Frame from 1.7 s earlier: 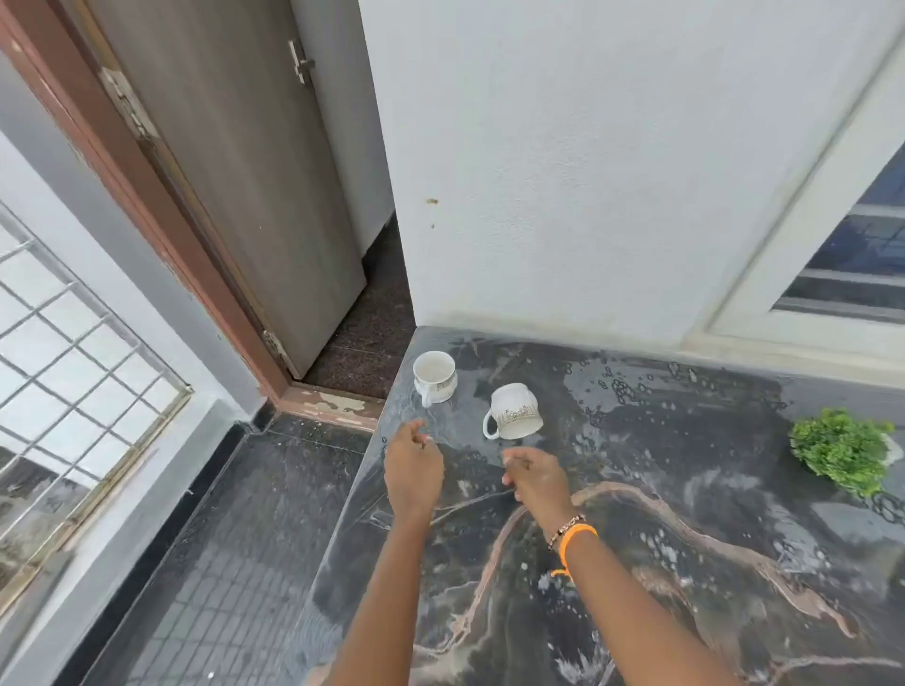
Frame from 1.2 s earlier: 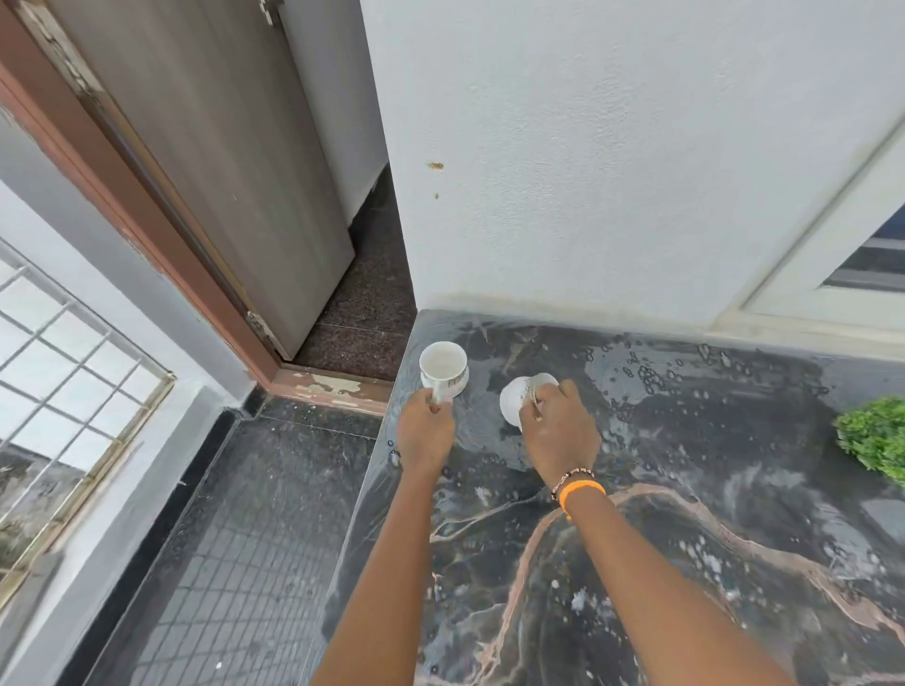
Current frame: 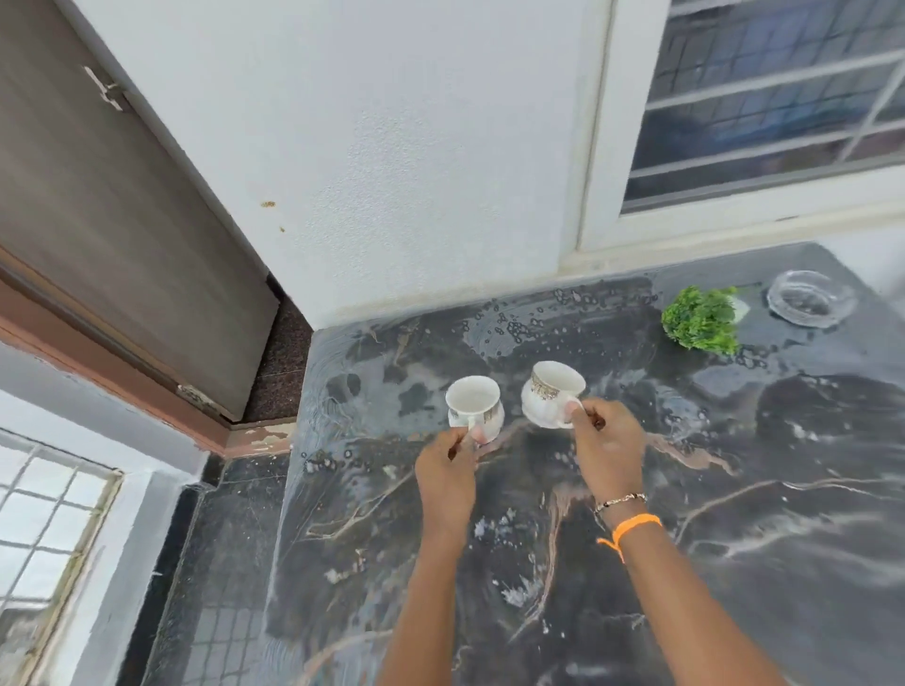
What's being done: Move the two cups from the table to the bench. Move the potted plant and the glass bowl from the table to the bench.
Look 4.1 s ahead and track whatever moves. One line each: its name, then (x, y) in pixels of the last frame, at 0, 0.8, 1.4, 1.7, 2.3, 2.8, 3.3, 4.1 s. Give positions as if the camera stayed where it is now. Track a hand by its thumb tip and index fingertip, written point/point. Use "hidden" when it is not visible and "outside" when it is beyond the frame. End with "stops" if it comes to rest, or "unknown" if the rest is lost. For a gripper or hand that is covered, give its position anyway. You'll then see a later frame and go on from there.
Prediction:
white patterned cup: (474, 406) outside outside outside outside outside stops
white patterned cup: (552, 393) outside outside outside outside outside stops
left hand: (472, 431)/(481, 457) outside outside outside outside outside outside (797, 373)/(765, 371)
right hand: (574, 403)/(572, 427) outside outside outside outside outside outside (864, 344)/(840, 329)

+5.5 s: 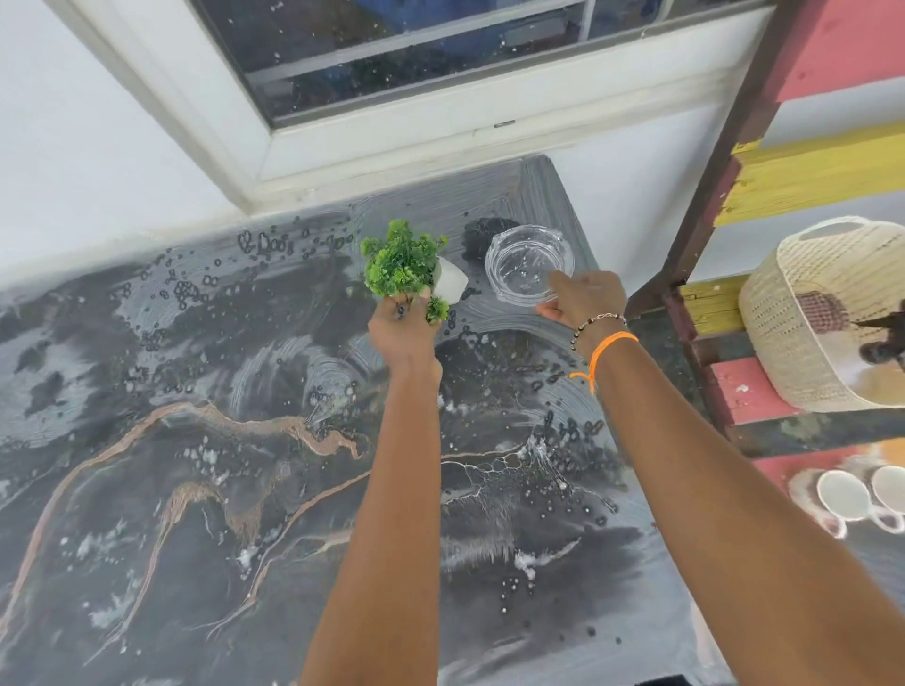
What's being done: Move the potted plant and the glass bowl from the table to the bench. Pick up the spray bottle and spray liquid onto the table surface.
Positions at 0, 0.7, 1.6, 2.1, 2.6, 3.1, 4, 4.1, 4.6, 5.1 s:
small green plant in white pot: (410, 269) (835, 381) outside outside outside outside outside stops
clear glass bowl: (529, 265) outside outside outside stops
left hand: (425, 295)/(422, 300) (819, 414)/(849, 422) outside outside outside outside (798, 516)/(839, 510) (702, 575)/(739, 573) outside (610, 565)/(615, 556)
right hand: (546, 272)/(555, 299) outside outside outside outside outside (842, 464)/(857, 468) (754, 505)/(770, 519) outside (621, 542)/(641, 558)

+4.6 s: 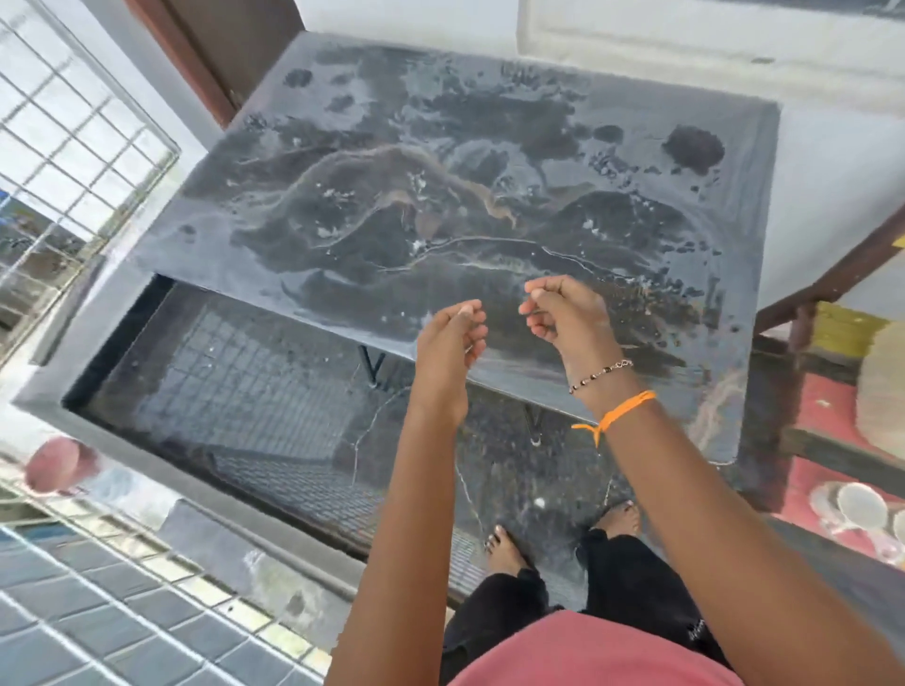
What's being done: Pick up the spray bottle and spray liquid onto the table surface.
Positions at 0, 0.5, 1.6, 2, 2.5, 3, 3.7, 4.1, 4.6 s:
white spray bottle with black trigger: outside outside outside outside (659, 225) (380, 241) (332, 152) (308, 151) (328, 154)
left hand: (472, 310)/(484, 303) (680, 306)/(686, 306) outside outside (701, 247)/(637, 219) (434, 275)/(355, 232) (321, 150)/(312, 131) (285, 194)/(274, 150) (307, 194)/(306, 144)
right hand: (534, 292)/(526, 290) (695, 300)/(709, 299) outside outside (674, 178)/(704, 194) (347, 230)/(355, 173) (286, 76)/(311, 106) (275, 71)/(287, 104) (325, 67)/(323, 99)

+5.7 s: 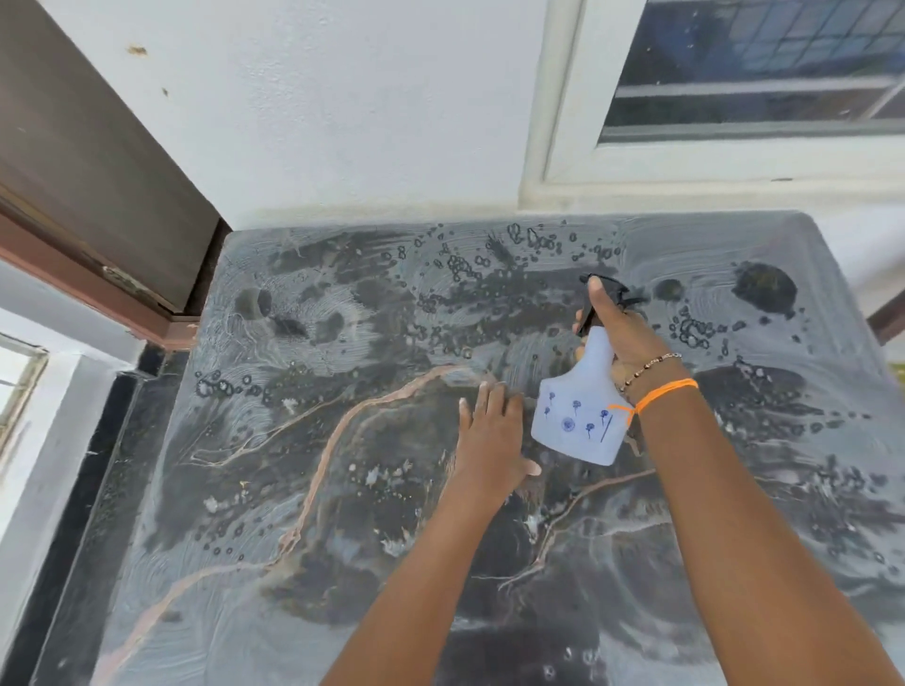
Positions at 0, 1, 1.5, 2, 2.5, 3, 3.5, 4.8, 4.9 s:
white spray bottle with black trigger: (584, 393) (776, 404) (562, 538) (334, 653) (470, 667) outside outside outside outside
left hand: (536, 462)/(519, 391) (623, 487)/(601, 396) (490, 543)/(444, 455) (337, 673)/(260, 592) (403, 665)/(368, 551) outside/(523, 568) outside/(688, 606) outside/(509, 625) outside/(452, 635)
right hand: (587, 278)/(576, 326) (866, 307)/(813, 346) (529, 404)/(521, 446) (258, 516)/(283, 559) (463, 506)/(461, 547) (667, 539)/(652, 600) outside outside outside

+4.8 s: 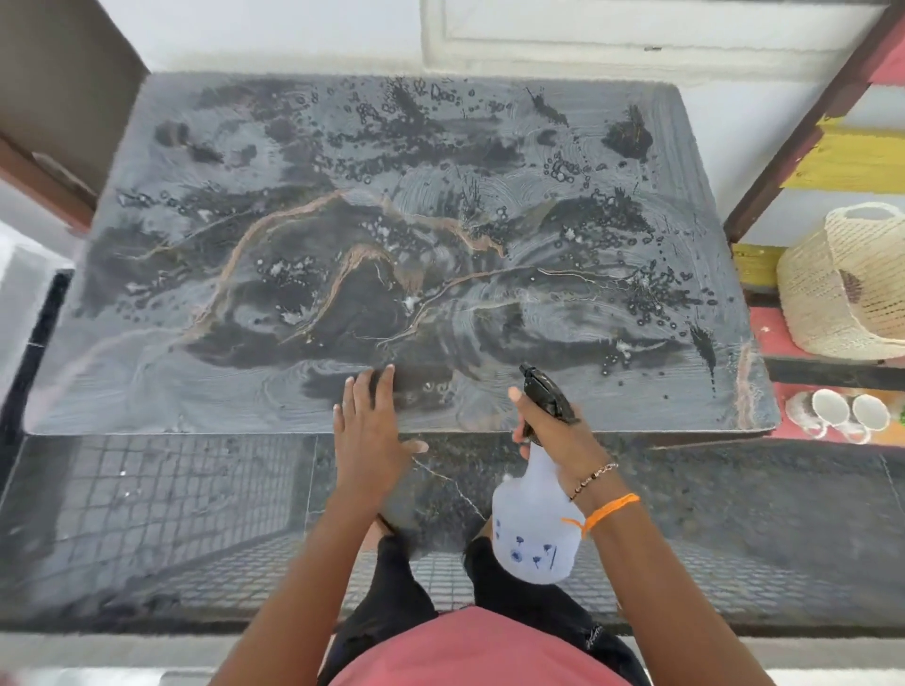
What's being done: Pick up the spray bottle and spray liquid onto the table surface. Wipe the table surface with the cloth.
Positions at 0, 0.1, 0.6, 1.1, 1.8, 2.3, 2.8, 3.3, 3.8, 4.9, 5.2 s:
white spray bottle with black trigger: (536, 504) (502, 499) (245, 482) (184, 474) (634, 471) outside outside outside (900, 302) stops
red checkered cloth: (850, 286) (850, 286) (850, 286) (850, 286) (850, 286) (850, 286) (850, 286) (850, 286) (850, 286) (858, 261) outside
left hand: (424, 436)/(382, 362) (394, 437)/(335, 368) (219, 445)/(123, 416) (177, 449)/(97, 424) (576, 420)/(574, 389) (840, 398)/(848, 377) outside outside/(900, 270) (893, 275)/(889, 270) (878, 267)/(879, 258) (893, 248)/(888, 246)
right hand: (506, 390)/(515, 417) (452, 395)/(465, 419) (178, 403)/(201, 423) (129, 387)/(149, 411) (620, 348)/(621, 389) outside outside outside outside/(885, 310) (873, 261)/(859, 254) outside

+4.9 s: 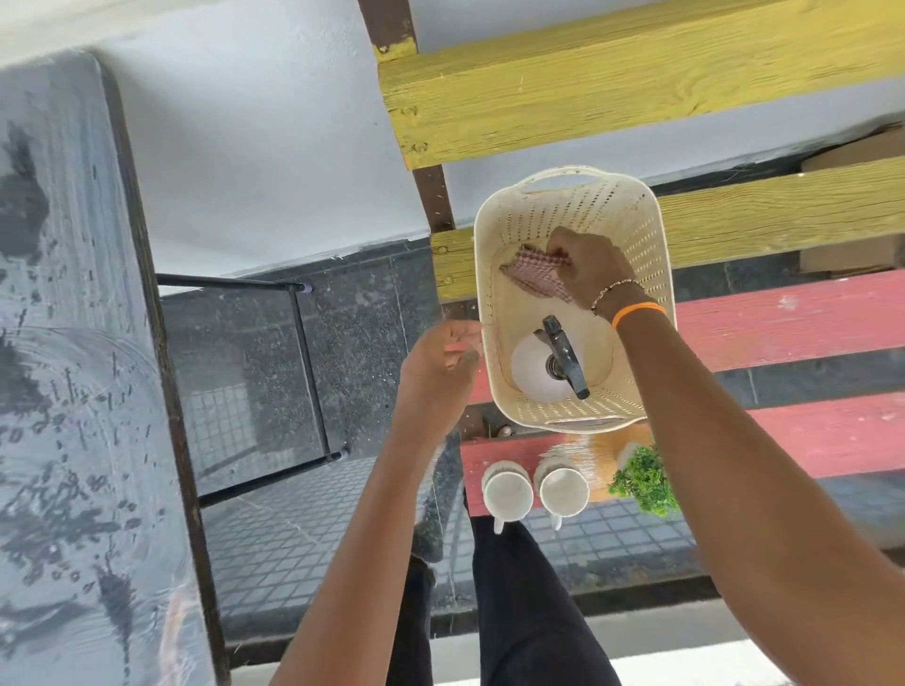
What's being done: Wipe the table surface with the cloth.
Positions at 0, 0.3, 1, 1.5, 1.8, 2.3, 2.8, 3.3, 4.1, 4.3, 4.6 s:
red checkered cloth: (539, 272) (472, 242) outside outside outside outside outside outside outside outside outside
left hand: (473, 344)/(483, 321) (429, 352)/(444, 333) outside outside outside outside outside outside outside outside outside
right hand: (567, 263)/(553, 251) (505, 239)/(487, 219) outside outside outside outside outside outside outside outside outside

